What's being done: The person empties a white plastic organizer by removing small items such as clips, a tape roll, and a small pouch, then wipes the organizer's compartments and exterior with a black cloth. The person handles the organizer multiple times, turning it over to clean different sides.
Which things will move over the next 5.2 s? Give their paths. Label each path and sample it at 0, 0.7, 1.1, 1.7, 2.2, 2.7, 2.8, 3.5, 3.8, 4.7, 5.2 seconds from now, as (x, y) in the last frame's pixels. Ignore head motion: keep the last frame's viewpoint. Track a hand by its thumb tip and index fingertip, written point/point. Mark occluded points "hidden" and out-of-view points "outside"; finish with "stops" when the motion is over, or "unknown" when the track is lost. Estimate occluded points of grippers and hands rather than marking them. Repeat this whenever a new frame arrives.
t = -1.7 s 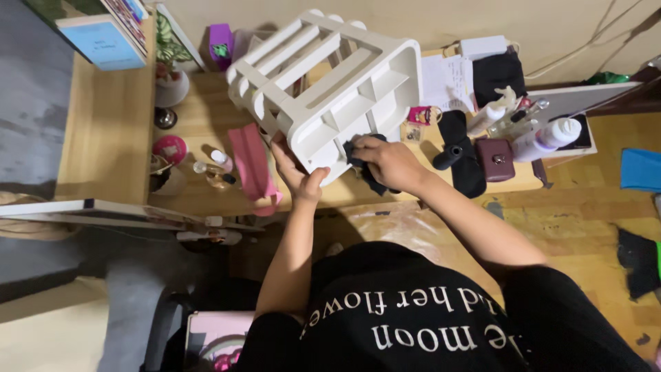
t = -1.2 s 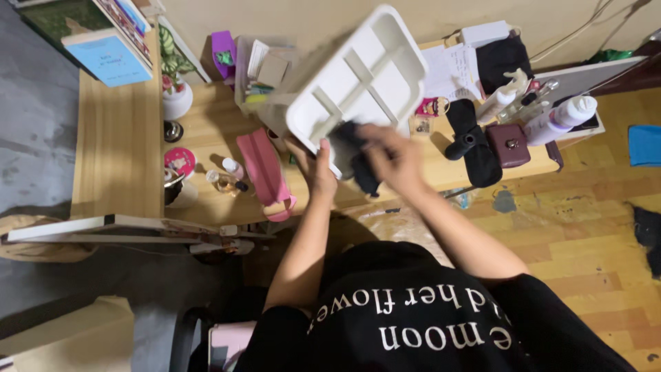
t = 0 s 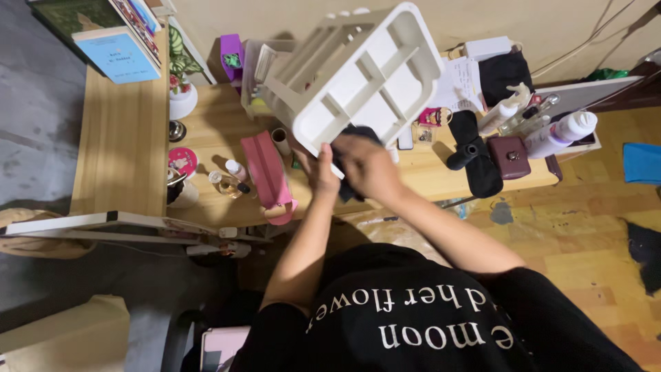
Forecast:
white divided organizer tray: (370, 89) (360, 91) (375, 96) (365, 98) (373, 109) (385, 117) (384, 117) (397, 130) (386, 148) (384, 119) (396, 145)
white slatted organizer frame: (312, 64) (301, 63) (310, 60) (298, 59) (313, 76) (326, 79) (324, 79) (317, 100) (329, 102) (323, 99) (352, 95)
black cloth: (354, 155) (412, 150) (376, 145) (379, 209) (382, 125) (358, 130) (382, 115) (345, 130) (432, 74) (340, 109) (337, 151)
left hand: (322, 147)/(293, 127) (319, 151)/(284, 126) (340, 154)/(296, 127) (321, 157)/(284, 126) (333, 154)/(308, 126) (341, 154)/(317, 122) (341, 152)/(318, 122) (373, 158)/(350, 126) (353, 170)/(325, 131) (333, 157)/(315, 130) (334, 166)/(322, 126)
right hand: (352, 159)/(339, 143) (390, 177)/(387, 173) (366, 171)/(354, 154) (372, 201)/(358, 200) (377, 129)/(386, 123) (357, 139)/(359, 114) (367, 127)/(385, 103) (350, 98)/(366, 108) (450, 40)/(457, 57) (358, 148)/(353, 127) (355, 169)/(334, 148)

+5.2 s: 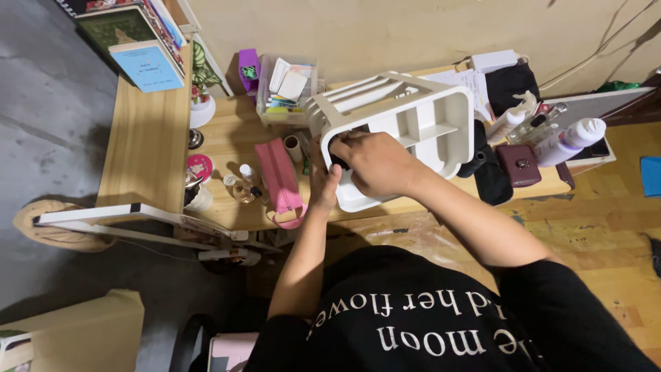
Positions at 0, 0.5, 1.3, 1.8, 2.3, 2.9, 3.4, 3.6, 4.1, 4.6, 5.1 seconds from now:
white divided organizer tray: (399, 148) (394, 139) (373, 130) (405, 124) (458, 127) (515, 152) (504, 148) (488, 139) (518, 160) (517, 163) (533, 166)
white slatted organizer frame: (356, 101) (336, 101) (333, 89) (348, 97) (414, 91) (464, 109) (463, 104) (450, 95) (471, 119) (479, 118) (483, 116)
black cloth: (343, 153) (374, 142) (432, 110) (396, 115) (445, 122) (528, 150) (558, 193) (589, 145) (532, 127) (531, 127) (525, 152)
left hand: (339, 167)/(329, 131) (353, 169)/(326, 132) (327, 161)/(307, 131) (378, 161)/(337, 129) (411, 165)/(383, 127) (470, 181)/(443, 135) (457, 184)/(420, 138) (442, 182)/(406, 138) (475, 193)/(445, 147) (477, 187)/(448, 144) (493, 197)/(471, 149)
right hand: (359, 171)/(339, 150) (363, 170)/(363, 151) (441, 122)/(460, 102) (395, 127)/(400, 104) (455, 134)/(443, 107) (504, 160)/(504, 149) (568, 185)/(551, 177) (592, 131)/(594, 114) (528, 130)/(527, 118) (538, 160)/(530, 140) (529, 144)/(531, 134)

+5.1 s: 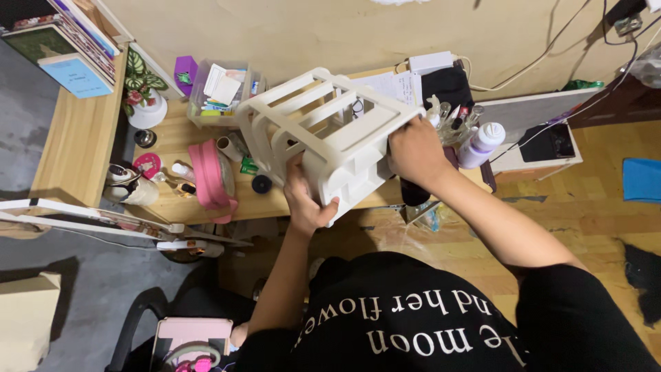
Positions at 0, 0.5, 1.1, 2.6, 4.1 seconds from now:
white divided organizer tray: (367, 165) (321, 144) (348, 146) (340, 147) (332, 149)
white slatted organizer frame: (313, 122) (284, 104) (307, 116) (295, 106) (279, 107)
black cloth: (393, 153) (438, 153) (383, 133) (406, 185) (428, 197)
left hand: (334, 194)/(306, 152) (276, 183)/(255, 150) (304, 189)/(283, 150) (293, 183)/(271, 143) (293, 198)/(258, 158)
right hand: (394, 145)/(398, 136) (443, 154)/(432, 139) (382, 153)/(377, 130) (403, 162)/(401, 164) (423, 171)/(416, 162)

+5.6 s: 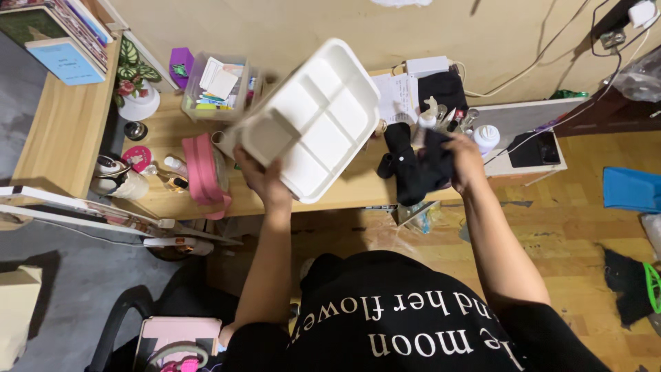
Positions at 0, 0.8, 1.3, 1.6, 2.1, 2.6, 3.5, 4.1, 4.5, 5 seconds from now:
white divided organizer tray: (312, 122) (285, 95) (293, 103) (269, 84) (308, 133) (288, 138) (312, 119) (302, 103) stops
white slatted organizer frame: (266, 112) (370, 110) (387, 100) (396, 107) (369, 86) (361, 98) (385, 56) (360, 57) (345, 80) (313, 77)
black cloth: (432, 165) (347, 195) (391, 145) (370, 150) (380, 125) (375, 123) (420, 107) (413, 102) (415, 101) (380, 98)
left hand: (277, 159)/(248, 134) (237, 154)/(249, 126) (245, 153)/(251, 127) (245, 141)/(254, 127) (287, 170)/(294, 160) (277, 157)/(266, 163) (293, 131)/(287, 136) (318, 91)/(322, 85) (317, 116)/(308, 106) (334, 147)/(293, 130)
right hand: (442, 141)/(439, 135) (356, 188)/(348, 180) (364, 158)/(357, 150) (363, 153)/(379, 151) (376, 133)/(385, 118) (373, 121)/(378, 116) (415, 97)/(418, 99) (405, 95)/(403, 98) (403, 104)/(403, 104) (385, 131)/(383, 113)

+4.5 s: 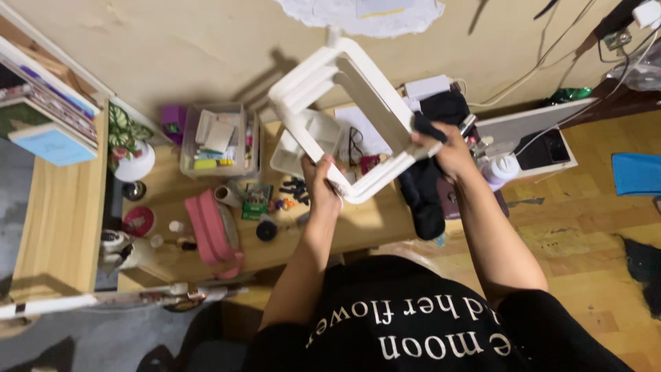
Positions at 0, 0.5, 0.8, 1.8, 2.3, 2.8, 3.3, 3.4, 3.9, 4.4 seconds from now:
white slatted organizer frame: (351, 120) (322, 126) (322, 136) (321, 135) (382, 151) (307, 155) (339, 146) (343, 145) (331, 156) (316, 170)
black cloth: (428, 134) (396, 144) (401, 193) (409, 203) (435, 178) (441, 181) (364, 203) (368, 212) (387, 169) (357, 211)
left hand: (326, 159)/(314, 148) (350, 194)/(305, 180) (336, 192)/(308, 176) (336, 191)/(325, 178) (296, 206)/(307, 187) (283, 201)/(301, 196) (306, 197)/(323, 196) (308, 199)/(325, 198) (311, 198)/(327, 195) (355, 187)/(358, 175)
right hand: (415, 139)/(415, 138) (404, 176)/(401, 159) (398, 197)/(389, 191) (424, 184)/(417, 174) (442, 164)/(434, 159) (447, 174)/(453, 172) (376, 208)/(372, 203) (380, 208)/(375, 201) (400, 187)/(396, 180) (349, 177)/(343, 178)

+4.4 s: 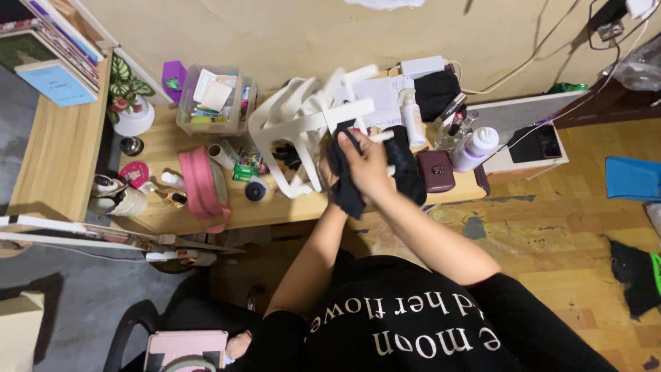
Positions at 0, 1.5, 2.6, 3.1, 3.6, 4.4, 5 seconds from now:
white slatted organizer frame: (312, 132) (309, 115) (336, 112) (327, 121) (317, 120) (348, 195) (352, 186)
black cloth: (346, 170) (366, 159) (333, 134) (487, 93) (383, 165) (417, 188) (410, 211)
left hand: (346, 150)/(352, 142) (285, 146)/(291, 148) (299, 156)/(306, 143) (288, 153)/(290, 151) (270, 151)/(274, 154) (308, 198)/(312, 201) (303, 175)/(319, 184)
right hand: (341, 136)/(336, 139) (386, 171)/(375, 159) (339, 155)/(330, 138) (529, 77)/(530, 64) (384, 140)/(389, 125) (433, 172)/(435, 168) (414, 204)/(419, 195)

